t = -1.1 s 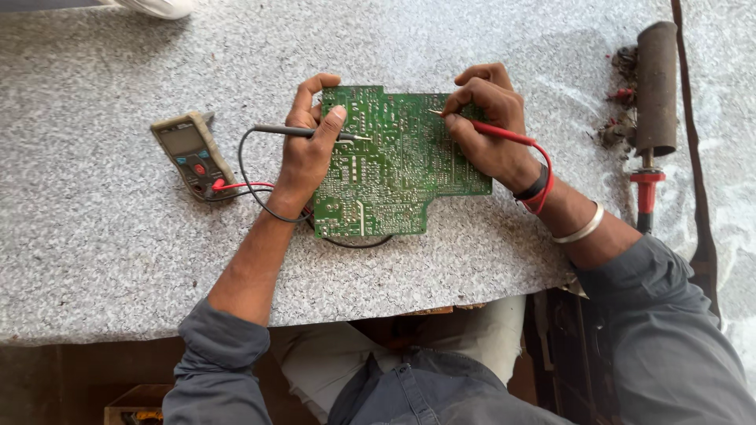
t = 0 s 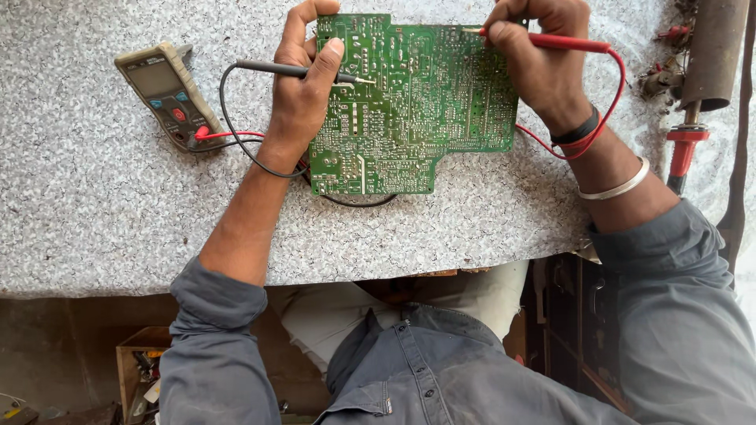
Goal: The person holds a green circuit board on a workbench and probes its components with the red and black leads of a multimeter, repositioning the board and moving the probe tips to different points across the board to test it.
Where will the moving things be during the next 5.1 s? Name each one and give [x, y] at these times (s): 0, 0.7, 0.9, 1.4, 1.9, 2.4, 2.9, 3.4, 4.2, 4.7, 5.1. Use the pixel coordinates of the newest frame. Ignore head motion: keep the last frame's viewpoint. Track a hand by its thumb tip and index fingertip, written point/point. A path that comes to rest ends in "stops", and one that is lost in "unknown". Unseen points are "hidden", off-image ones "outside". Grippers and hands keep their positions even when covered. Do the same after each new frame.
red multimeter probe: [546, 40] [560, 22] [556, 23] [557, 24] [554, 25] [559, 23] [561, 22] [560, 26] [561, 33] stops
right hand: [504, 27]/[493, 37] [519, 28]/[505, 39] [517, 27]/[503, 40] [521, 26]/[503, 39] [524, 25]/[503, 38] [517, 21]/[503, 39] [525, 22]/[506, 38] [521, 21]/[499, 35] [521, 34]/[500, 51] stops

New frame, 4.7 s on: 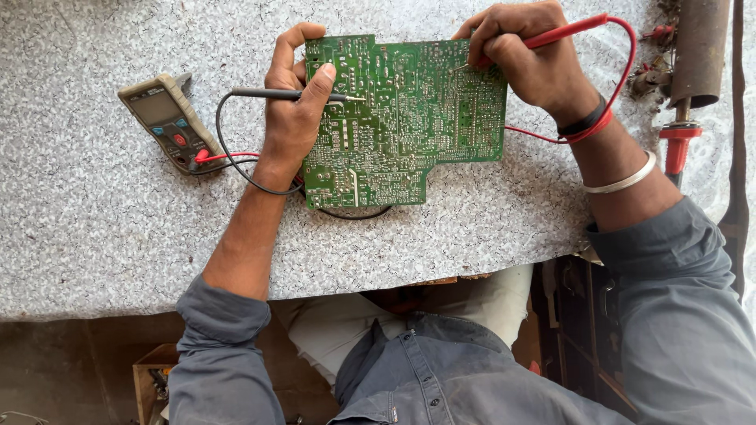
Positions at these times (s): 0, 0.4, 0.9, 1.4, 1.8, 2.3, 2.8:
green circuit board: [402, 119] [402, 120] [403, 125] [395, 130] [407, 131] [430, 136] [426, 116]
red multimeter probe: [540, 40] [537, 43] [538, 46] [527, 48] [540, 48] [563, 45] [550, 33]
black multimeter probe: [293, 96] [294, 95] [295, 98] [291, 100] [306, 105] [391, 126] [391, 107]
left hand: [333, 70]/[320, 34] [333, 70]/[322, 32] [334, 72]/[323, 35] [329, 73]/[319, 36] [343, 70]/[321, 19] [449, 84]/[461, 48] [429, 59]/[439, 20]
right hand: [497, 42]/[479, 59] [497, 42]/[479, 58] [500, 47]/[480, 60] [494, 52]/[480, 62] [506, 52]/[489, 61] [527, 49]/[504, 57] [510, 37]/[494, 43]

